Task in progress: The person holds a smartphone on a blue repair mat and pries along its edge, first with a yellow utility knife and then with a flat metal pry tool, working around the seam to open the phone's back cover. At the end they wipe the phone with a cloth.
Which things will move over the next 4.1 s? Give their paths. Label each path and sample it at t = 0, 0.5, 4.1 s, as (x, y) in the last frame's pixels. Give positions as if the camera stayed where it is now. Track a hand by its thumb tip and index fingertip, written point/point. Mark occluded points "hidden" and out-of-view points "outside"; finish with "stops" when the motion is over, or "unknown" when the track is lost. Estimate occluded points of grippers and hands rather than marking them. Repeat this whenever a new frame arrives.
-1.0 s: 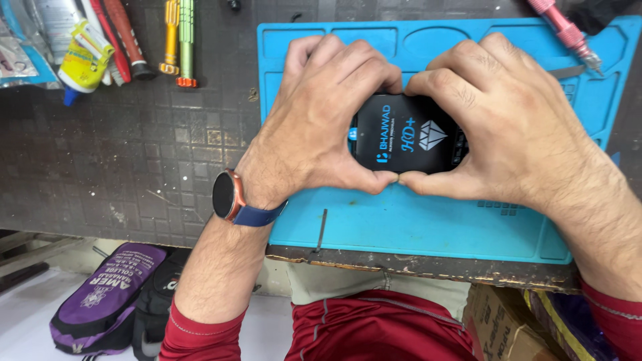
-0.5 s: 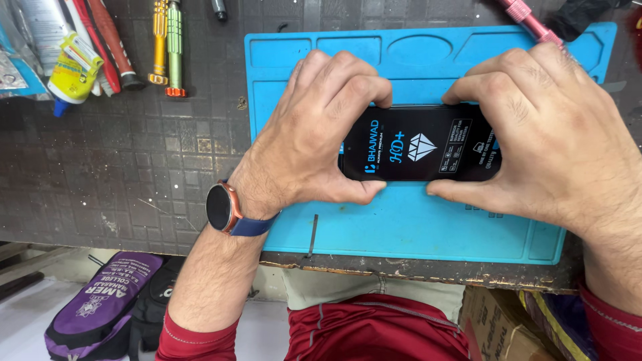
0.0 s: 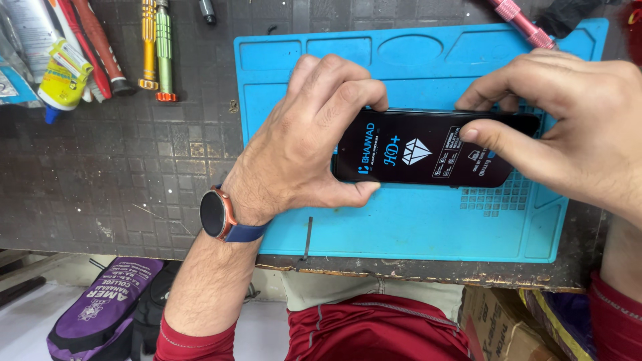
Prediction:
black smartphone with printed screen film: (431, 148) (441, 139) (416, 174)
left hand: (368, 183)/(375, 104) (366, 149)/(337, 10) unknown
right hand: (466, 132)/(475, 99) (487, 157)/(477, 133) (550, 166)/(577, 36)

